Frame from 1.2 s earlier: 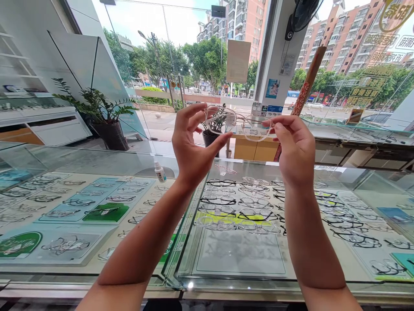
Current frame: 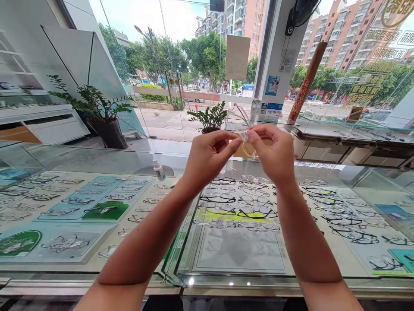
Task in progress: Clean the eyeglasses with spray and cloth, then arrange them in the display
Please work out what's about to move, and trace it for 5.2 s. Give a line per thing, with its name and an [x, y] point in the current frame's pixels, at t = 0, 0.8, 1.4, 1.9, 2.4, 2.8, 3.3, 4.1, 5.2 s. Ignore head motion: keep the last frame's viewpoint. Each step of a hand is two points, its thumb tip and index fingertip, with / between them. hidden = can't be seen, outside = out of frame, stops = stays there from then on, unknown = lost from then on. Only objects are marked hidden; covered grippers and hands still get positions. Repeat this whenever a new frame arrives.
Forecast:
clear thin-rimmed eyeglasses: [242, 138] [237, 140] [228, 169] [230, 169] [230, 169] [230, 169] hidden hidden hidden
pink round-rimmed eyeglasses: hidden hidden hidden hidden hidden [226, 137] [239, 137] [242, 137] [236, 134]
left hand: [246, 140]/[238, 145] [230, 146]/[229, 148] [220, 169]/[221, 170] [224, 171]/[225, 171] unknown
right hand: [249, 132]/[246, 136] [246, 146]/[242, 149] [242, 136]/[247, 143] [245, 139]/[244, 146] [239, 138]/[240, 145] [243, 141]/[244, 147] [237, 145]/[240, 150] [244, 146]/[245, 147] [268, 132]/[265, 128]

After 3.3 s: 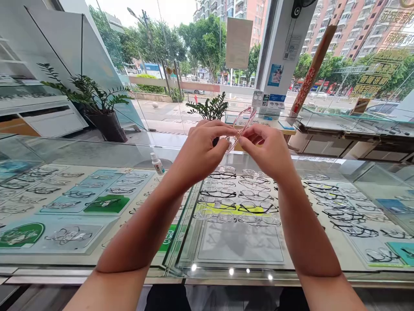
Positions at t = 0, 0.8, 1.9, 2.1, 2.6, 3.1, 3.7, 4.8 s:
pink round-rimmed eyeglasses: [240, 130] [243, 130] [237, 127] [237, 128] [237, 122] [225, 116] [236, 124] [241, 130]
left hand: [224, 140]/[240, 139] [235, 139]/[241, 139] [236, 133]/[233, 139] [238, 133]/[233, 139] [243, 127]/[232, 133] [232, 116]/[223, 123] [244, 130]/[233, 135] [250, 141]/[239, 139]
right hand: [237, 139]/[241, 144] [245, 140]/[246, 141] [270, 125]/[267, 120] [261, 122]/[270, 104] [257, 135]/[261, 99] [257, 140]/[250, 128] [239, 134]/[236, 136] [235, 134]/[236, 138]

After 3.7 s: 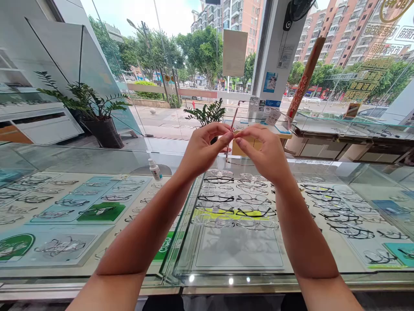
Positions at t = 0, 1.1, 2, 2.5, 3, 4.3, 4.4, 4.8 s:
pink round-rimmed eyeglasses: [233, 130] [237, 136] [235, 132] [252, 133] [256, 159] [229, 178] [227, 179] [224, 182]
small white spray bottle: [155, 170] [155, 170] [155, 170] [155, 170] [155, 170] [205, 188] [207, 189] [208, 190]
left hand: [240, 135]/[230, 140] [246, 146]/[236, 144] [239, 147]/[226, 133] [226, 140]/[213, 128] [171, 167]/[154, 159] [212, 169]/[210, 190] [216, 171]/[213, 191] [215, 170]/[216, 189]
right hand: [235, 139]/[232, 141] [232, 140]/[233, 143] [234, 138]/[229, 140] [253, 132]/[252, 135] [257, 160]/[259, 162] [229, 179]/[233, 181] [224, 182]/[228, 185] [222, 184]/[225, 187]

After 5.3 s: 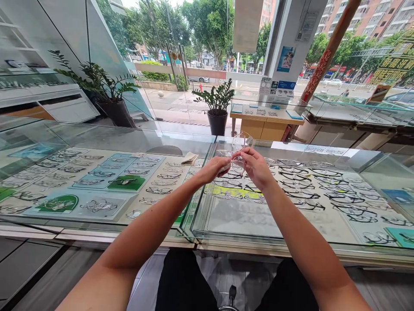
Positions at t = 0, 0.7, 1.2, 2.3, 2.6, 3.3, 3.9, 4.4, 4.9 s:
pink round-rimmed eyeglasses: [241, 155] [245, 150] [246, 150] [244, 149] [245, 149] [240, 153] [238, 155] [243, 152] [246, 148]
small white spray bottle: [224, 167] [163, 144] hidden [165, 148] stops
beige cleaning cloth: [190, 158] [190, 158] [190, 158] [194, 145] [210, 150] [223, 157] [225, 161] [229, 166] [231, 153]
left hand: [232, 156]/[222, 173] [172, 147]/[167, 145] [174, 140]/[163, 130] [191, 137]/[190, 141] [207, 140]/[211, 141] [229, 158]/[231, 153] [227, 155]/[226, 154] [229, 161]/[228, 160] [229, 151]/[217, 154]

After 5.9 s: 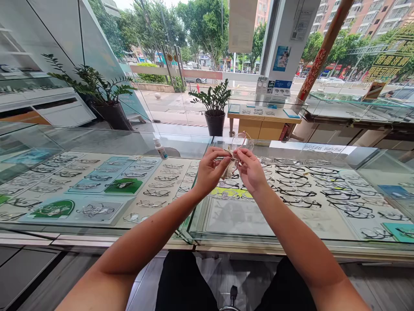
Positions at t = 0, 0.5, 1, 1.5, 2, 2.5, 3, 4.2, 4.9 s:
left hand: [231, 158]/[230, 156] [234, 160]/[224, 157] [231, 156]/[227, 153] [233, 160]/[233, 163] [232, 157]/[229, 154] [231, 158]/[231, 152] [234, 160]/[235, 156] [239, 167]/[236, 165] [234, 159]/[233, 164]

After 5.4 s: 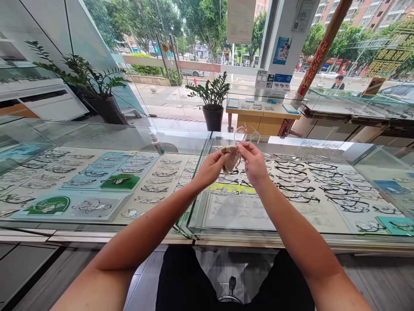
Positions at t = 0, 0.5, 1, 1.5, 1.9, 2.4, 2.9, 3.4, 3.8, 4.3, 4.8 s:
pink round-rimmed eyeglasses: [240, 145] [242, 145] [238, 149] [239, 146] [242, 144] [240, 144] [235, 147] [234, 147] [234, 147] [234, 148] [229, 153]
beige cleaning cloth: [231, 159] [227, 156] [230, 161] [228, 160] [231, 156] [232, 158] [229, 161] [227, 159] [225, 160] [232, 161] [221, 152]
left hand: [234, 155]/[233, 158] [227, 148]/[222, 150] [233, 158]/[230, 153] [229, 150]/[222, 153] [228, 150]/[223, 150] [231, 152]/[228, 152] [235, 157]/[235, 165] [239, 160]/[235, 160] [233, 152]/[232, 157] [231, 153]/[236, 163] [218, 139]/[227, 148]
right hand: [236, 145]/[238, 147] [237, 145]/[240, 146] [232, 149]/[235, 153] [234, 146]/[237, 149] [239, 143]/[240, 144] [236, 144]/[238, 146] [231, 148]/[234, 150] [232, 148]/[233, 151] [231, 149]/[232, 153] [237, 146]/[239, 149] [228, 155]/[230, 157]

